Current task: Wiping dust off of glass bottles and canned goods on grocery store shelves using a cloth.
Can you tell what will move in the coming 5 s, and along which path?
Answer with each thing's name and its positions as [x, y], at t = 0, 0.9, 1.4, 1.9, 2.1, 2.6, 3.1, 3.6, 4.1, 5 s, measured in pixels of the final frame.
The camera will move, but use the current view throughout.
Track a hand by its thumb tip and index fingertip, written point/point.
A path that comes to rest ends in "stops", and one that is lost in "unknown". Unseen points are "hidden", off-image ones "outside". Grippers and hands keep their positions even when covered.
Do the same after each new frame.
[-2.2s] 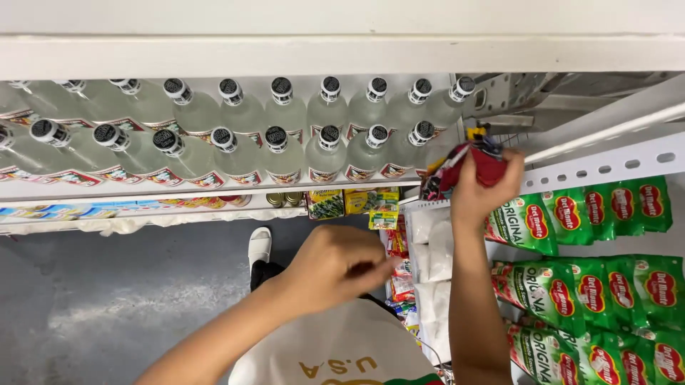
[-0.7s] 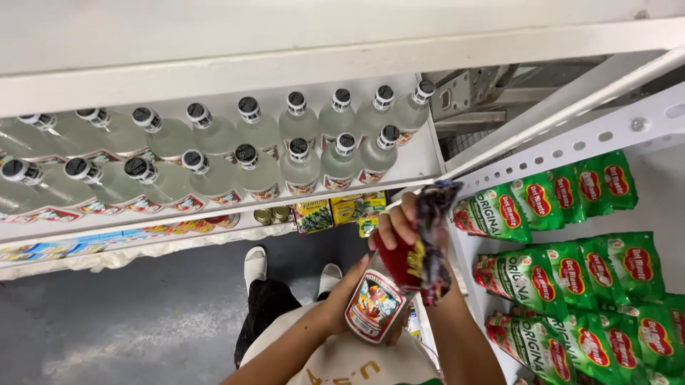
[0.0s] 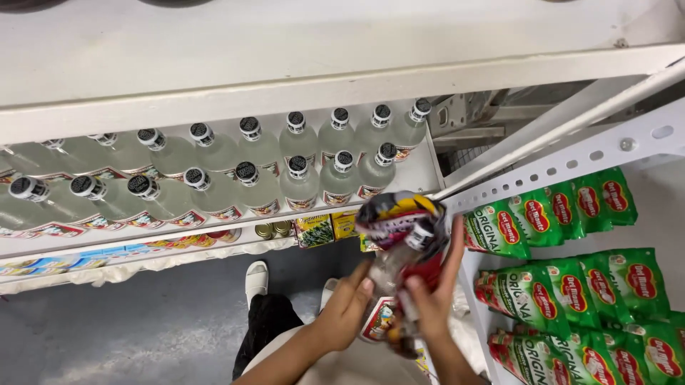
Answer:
red patterned cloth: [412, 241] [386, 255] [421, 224] [393, 232] [422, 268] [386, 252] [419, 262] [370, 256] [347, 240] [449, 284]
clear glass gin bottle: [387, 283] [377, 252] [391, 262] [373, 266] [377, 322] [361, 281] [376, 328] [354, 273] [406, 324] [392, 336]
left hand: [360, 272]/[375, 257] [348, 256]/[364, 243] [380, 268]/[382, 248] [353, 262]/[362, 244] [363, 267]/[387, 277] [358, 262]/[368, 243] [365, 274]/[399, 289] [335, 248]/[364, 247] [370, 346]/[375, 252] [380, 283]/[404, 306]
right hand: [403, 276]/[434, 229] [368, 270]/[412, 220] [427, 215]/[419, 199] [371, 267]/[401, 211] [438, 261]/[410, 229] [398, 256]/[413, 223] [402, 256]/[394, 211] [356, 280]/[370, 230] [361, 306]/[396, 261] [470, 297]/[440, 258]

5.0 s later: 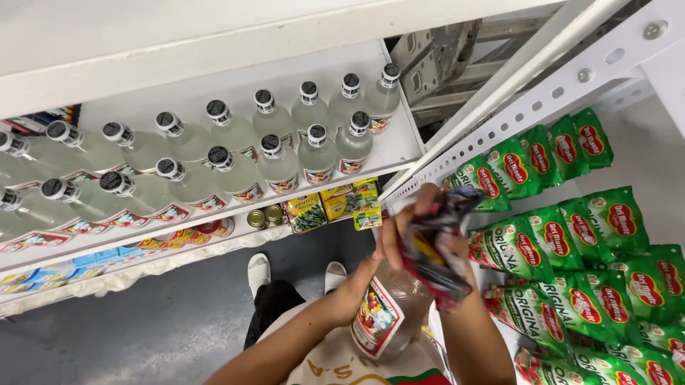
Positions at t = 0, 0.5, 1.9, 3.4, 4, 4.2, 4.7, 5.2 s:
red patterned cloth: [437, 244] [448, 192] [419, 157] [525, 207] [417, 234] [404, 215] [349, 223] [326, 213]
clear glass gin bottle: [391, 305] [387, 257] [396, 130] [372, 124] stops
clear glass gin bottle: [382, 98] [382, 98] [382, 98] [370, 228] [394, 282] [384, 273] [334, 198] [336, 287]
left hand: [377, 258]/[404, 278] [374, 258]/[374, 234] [348, 243]/[330, 205] [375, 254]/[368, 197] [363, 255]/[377, 241] [372, 277]/[373, 241] [308, 226]/[299, 202] [310, 251]/[346, 257]
right hand: [458, 253]/[425, 220] [456, 167]/[464, 159] [395, 108]/[406, 91] [425, 220]/[458, 176] [400, 215]/[392, 170] [424, 197]/[407, 185] [338, 260]/[357, 204] [331, 206]/[324, 188]

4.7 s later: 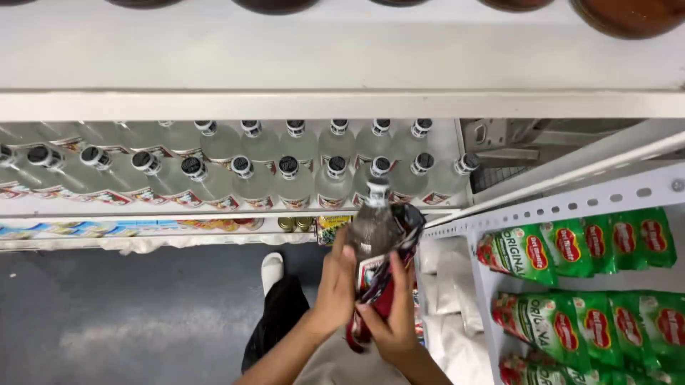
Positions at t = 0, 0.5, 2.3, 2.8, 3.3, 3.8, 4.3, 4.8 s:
red patterned cloth: [385, 278] [369, 265] hidden hidden hidden [315, 284] [384, 294] [336, 316]
clear glass gin bottle: [371, 246] [357, 334] [362, 302] [358, 298] [353, 287] [340, 252] [351, 337] [342, 265]
left hand: [345, 269]/[341, 242] [339, 292]/[369, 307] [333, 277]/[366, 269] [329, 272]/[361, 263] [318, 265]/[355, 265] [322, 273]/[347, 256] [341, 295]/[364, 308] [308, 257]/[341, 249]
right hand: [365, 310]/[398, 263] [377, 261]/[373, 242] unknown

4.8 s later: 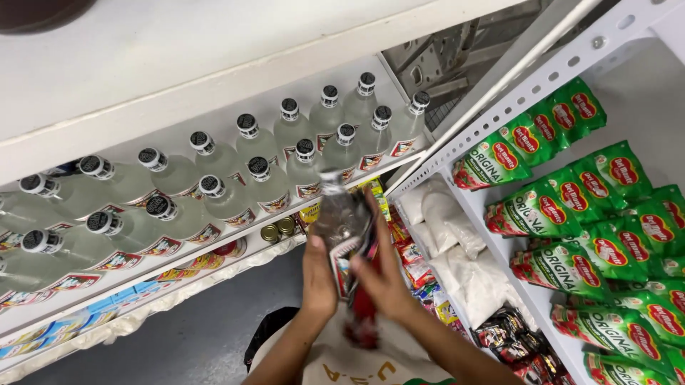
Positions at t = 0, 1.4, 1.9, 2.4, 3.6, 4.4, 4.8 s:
red patterned cloth: [364, 278] [411, 254] [412, 258] [417, 272] [402, 260] [417, 265] [383, 251]
clear glass gin bottle: [342, 235] [379, 295] [380, 296] [376, 294] [368, 280] [367, 306] [360, 287]
left hand: [312, 239]/[338, 219] [357, 261]/[391, 272] [359, 263]/[391, 269] [354, 256]/[390, 268] [349, 247]/[380, 248] [355, 254]/[395, 271] [345, 250]/[352, 244]
right hand: [347, 264]/[368, 208] [401, 228]/[386, 223] [403, 233]/[385, 227] [384, 219]/[374, 209] [388, 203]/[373, 200] [374, 204]/[358, 201] [382, 190]/[380, 182]

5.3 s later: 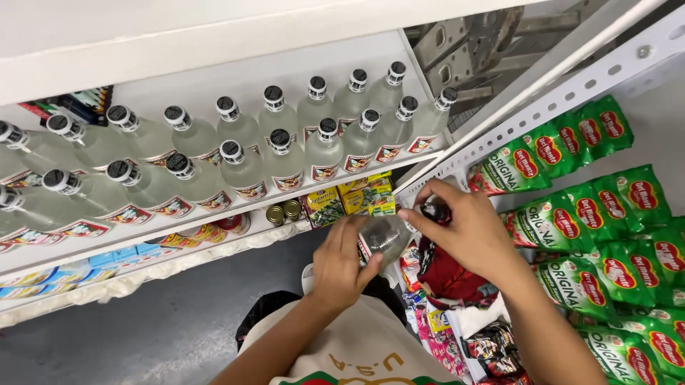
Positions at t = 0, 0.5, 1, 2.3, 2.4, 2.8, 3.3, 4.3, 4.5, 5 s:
red patterned cloth: [449, 267] [519, 150] [475, 104] [433, 121] [441, 120] [464, 102] [507, 245] [360, 235] [396, 198] [394, 211]
clear glass gin bottle: [385, 237] [464, 88] [430, 70] hidden hidden hidden [419, 75] stops
clear glass gin bottle: [384, 92] [384, 92] [384, 92] hidden hidden [436, 51] [396, 245] [342, 212] [375, 258] [377, 249]
left hand: [382, 251]/[365, 217] [370, 226]/[346, 192] [346, 208]/[332, 177] [335, 201]/[328, 172] [335, 202]/[327, 172] [353, 210]/[348, 180] [403, 267]/[404, 224] [329, 216]/[352, 208] [355, 227]/[365, 219] [361, 238]/[367, 224]
right hand: [405, 218]/[421, 203] [507, 95]/[539, 83] [457, 36]/[460, 17] [388, 73]/[383, 37] [396, 65]/[396, 29] [457, 74]/[481, 49] [462, 230]/[491, 188] [347, 250]/[376, 200] [373, 215]/[391, 173] [380, 196]/[376, 177]

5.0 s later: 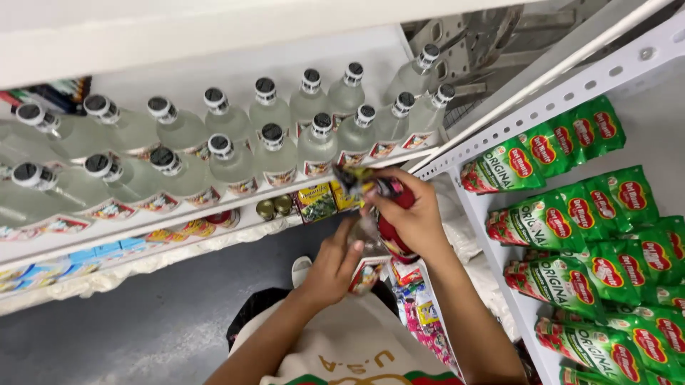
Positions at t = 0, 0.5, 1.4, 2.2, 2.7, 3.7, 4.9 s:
red patterned cloth: [387, 214] [355, 215] [349, 246] [399, 200] [415, 233] [450, 207] [428, 224]
clear glass gin bottle: [369, 251] [342, 235] [355, 207] [384, 256] [379, 264] [400, 271] [398, 278]
left hand: [353, 239]/[358, 224] [346, 242]/[345, 218] [344, 236]/[358, 221] [369, 245]/[376, 241] [358, 237]/[382, 230] [373, 244]/[403, 270] [380, 254]/[407, 274]
right hand: [373, 198]/[369, 178] [343, 245]/[347, 203] [344, 270]/[350, 230] [385, 201]/[384, 178] [401, 263]/[412, 227] [437, 207]/[432, 188] [469, 220]/[447, 226]

